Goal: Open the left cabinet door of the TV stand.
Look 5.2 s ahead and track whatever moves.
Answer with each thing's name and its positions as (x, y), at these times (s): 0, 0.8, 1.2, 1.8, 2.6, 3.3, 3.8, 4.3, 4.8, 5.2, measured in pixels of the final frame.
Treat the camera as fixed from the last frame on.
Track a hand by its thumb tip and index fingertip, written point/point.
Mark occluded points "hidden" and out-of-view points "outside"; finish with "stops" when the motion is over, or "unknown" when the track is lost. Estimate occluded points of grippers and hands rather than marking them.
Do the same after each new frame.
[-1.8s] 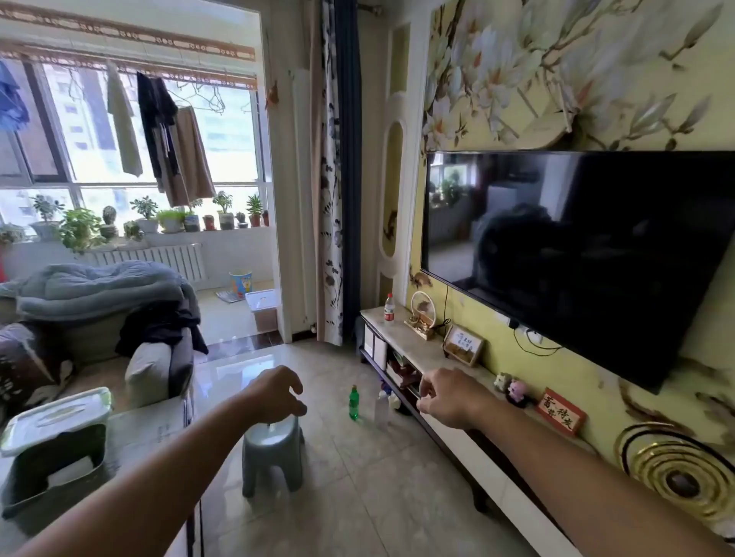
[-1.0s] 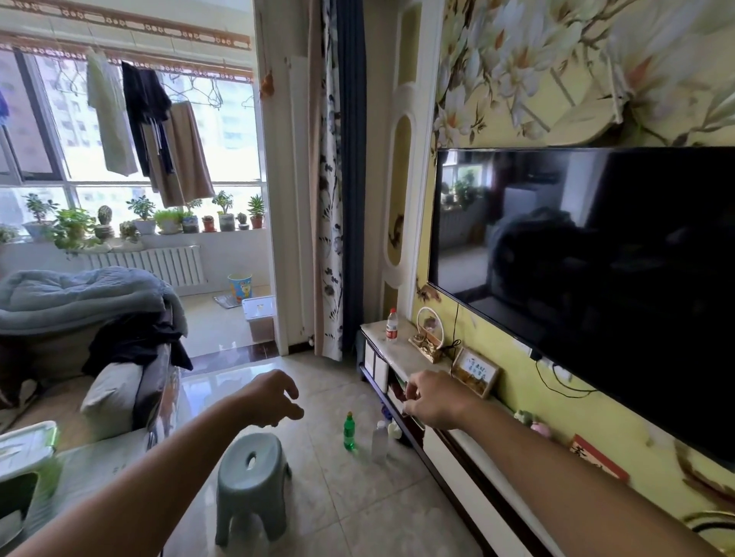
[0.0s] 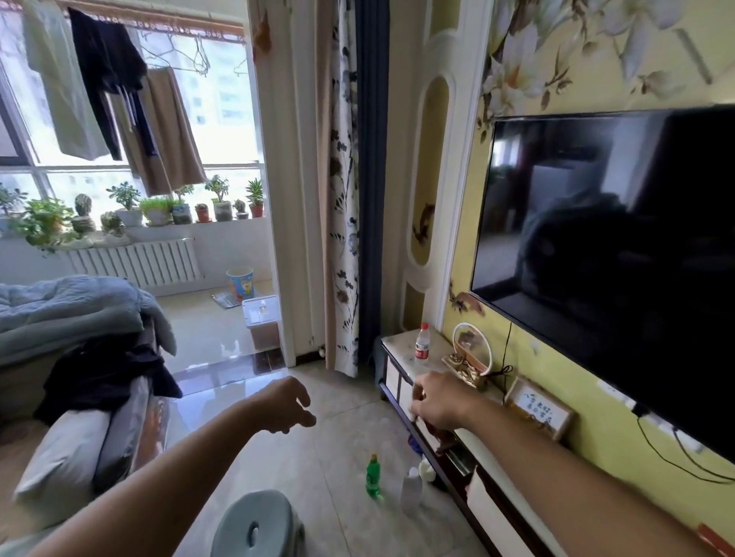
white cabinet door with brown wood trim: (399, 387) (399, 387) (399, 387) (399, 387) (399, 387) (399, 387) (399, 387) (399, 382) (389, 384) (378, 387)
left hand: (315, 419)/(307, 404) (340, 316)/(338, 314) (360, 294)/(358, 296) (385, 283)/(383, 284) (390, 317)/(394, 320) (392, 398)/(400, 398) (399, 397)/(410, 390) (398, 399)/(410, 390) (398, 378)/(393, 383) (378, 383)/(377, 373)
right hand: (407, 404)/(412, 398) (389, 317)/(392, 318) (396, 300)/(399, 303) (412, 287)/(412, 289) (405, 326)/(409, 328) (399, 401)/(403, 402) (406, 394)/(419, 393) (406, 394)/(410, 393) (395, 399)/(395, 402) (370, 396)/(370, 400)

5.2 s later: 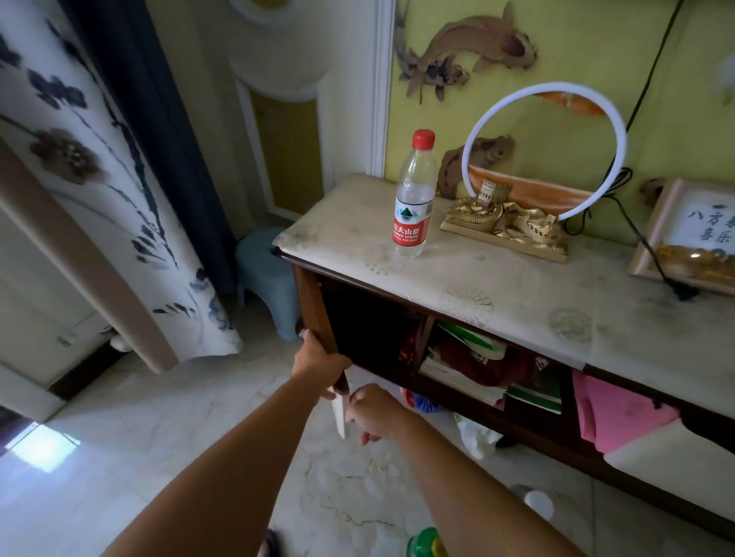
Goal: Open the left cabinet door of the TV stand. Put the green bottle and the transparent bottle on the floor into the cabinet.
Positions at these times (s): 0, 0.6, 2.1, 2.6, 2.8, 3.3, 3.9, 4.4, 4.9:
white cabinet door with brown wood trim: (327, 358) (273, 347) (255, 338) stops
green bottle with yellow cap: (426, 544) (426, 544) (426, 544) (426, 544) (426, 544) (432, 549) (425, 511) (408, 480) (363, 440)
transparent bottle with white cap: (532, 503) (532, 503) (532, 503) (532, 503) (532, 503) (532, 503) (526, 502) (506, 490) (439, 452)
left hand: (347, 363)/(323, 336) (241, 355)/(241, 312) (428, 538)/(431, 465) outside/(425, 505) outside/(438, 524) outside/(435, 530) (446, 540)/(429, 507) (427, 510)/(413, 471) (376, 458)/(358, 424)
right hand: (351, 414)/(350, 417) (313, 407)/(314, 404) (463, 456)/(460, 435) (547, 470)/(539, 462) (583, 522)/(580, 503) (516, 535)/(554, 519) (486, 506)/(538, 502) (468, 499)/(512, 482) (416, 446)/(459, 417)

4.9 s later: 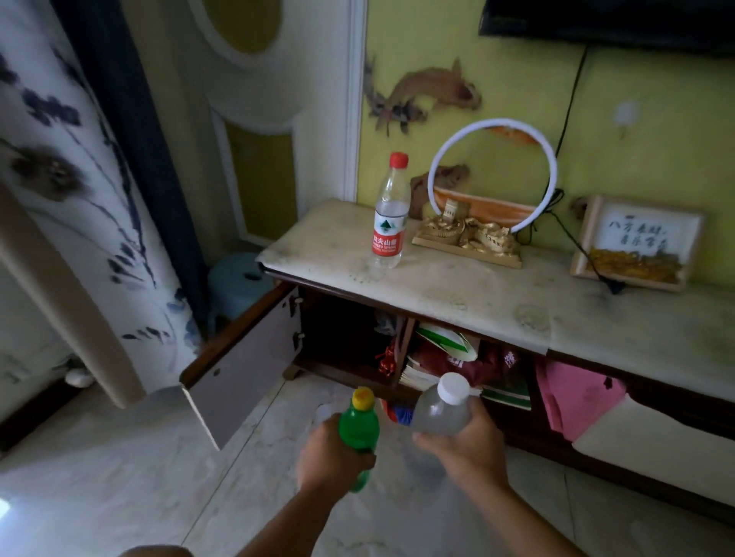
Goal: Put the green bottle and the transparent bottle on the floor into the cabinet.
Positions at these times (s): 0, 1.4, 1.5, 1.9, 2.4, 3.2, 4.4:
green bottle with yellow cap: (358, 439) (333, 325) (334, 324) (337, 312) stops
transparent bottle with white cap: (438, 425) (367, 387) (367, 387) (367, 386) (369, 378) (346, 341) (354, 324)
left hand: (373, 454)/(352, 424) (347, 335)/(326, 319) (348, 333)/(327, 317) (352, 318)/(333, 309) (332, 340)/(323, 330) (301, 416)/(303, 390) (315, 406)/(313, 384)
right hand: (412, 434)/(448, 403) (351, 392)/(370, 360) (351, 391)/(370, 360) (350, 392)/(367, 362) (352, 385)/(368, 355) (326, 346)/(348, 324) (336, 316)/(360, 307)

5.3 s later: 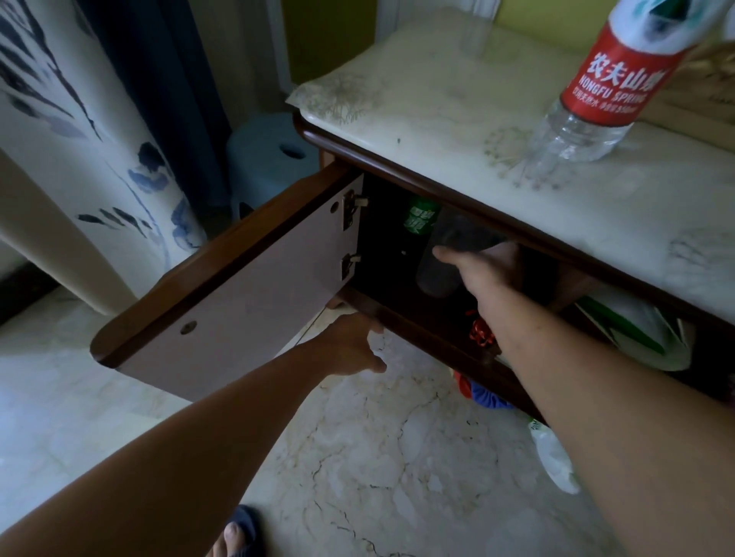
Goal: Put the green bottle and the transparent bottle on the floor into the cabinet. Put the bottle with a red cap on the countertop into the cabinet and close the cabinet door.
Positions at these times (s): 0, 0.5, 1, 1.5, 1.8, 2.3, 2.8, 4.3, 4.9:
transparent bottle with white cap: (450, 253) (459, 267) stops
water bottle with red cap and red label: (628, 60) (628, 60) (628, 60) outside outside (391, 271) (388, 276) (411, 250) (433, 251)
left hand: (385, 367)/(382, 327) (488, 186)/(479, 209) outside outside outside (449, 298)/(415, 230) (415, 292)/(391, 254) (427, 256)/(395, 221) (345, 280)/(368, 266)
right hand: (437, 244)/(482, 239) (523, 273)/(540, 266) (607, 279)/(639, 154) (595, 304)/(633, 184) (596, 306)/(631, 185) (596, 306)/(626, 183) (597, 302)/(627, 189) (601, 297)/(628, 188) (628, 313)/(637, 169)

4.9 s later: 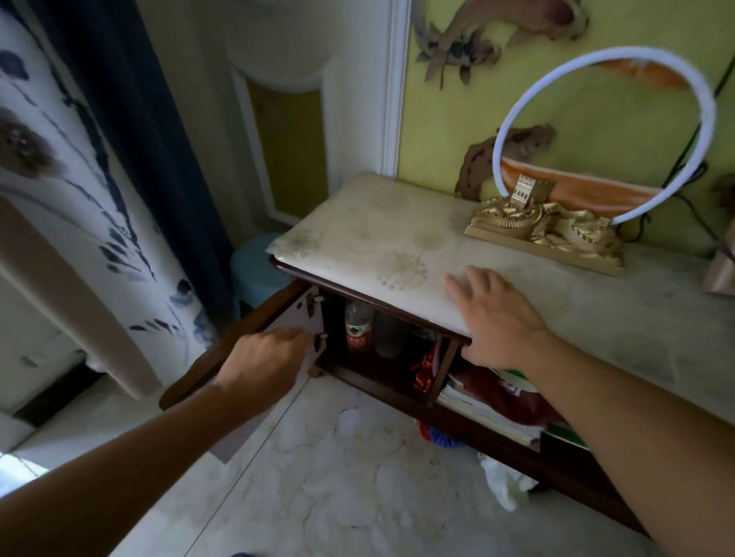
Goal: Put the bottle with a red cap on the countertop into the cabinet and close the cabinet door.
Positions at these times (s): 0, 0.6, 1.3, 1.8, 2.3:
white cabinet door with brown wood trim: (247, 373) (264, 388) (358, 370) (371, 350) (374, 343)
left hand: (299, 351)/(313, 341) (239, 375)/(248, 361) (388, 370)/(361, 368) (418, 344)/(402, 348) (404, 334)/(405, 330)
right hand: (461, 353)/(448, 275) (350, 422)/(362, 342) (419, 399)/(413, 386) (444, 362)/(444, 384) (455, 344)/(450, 366)

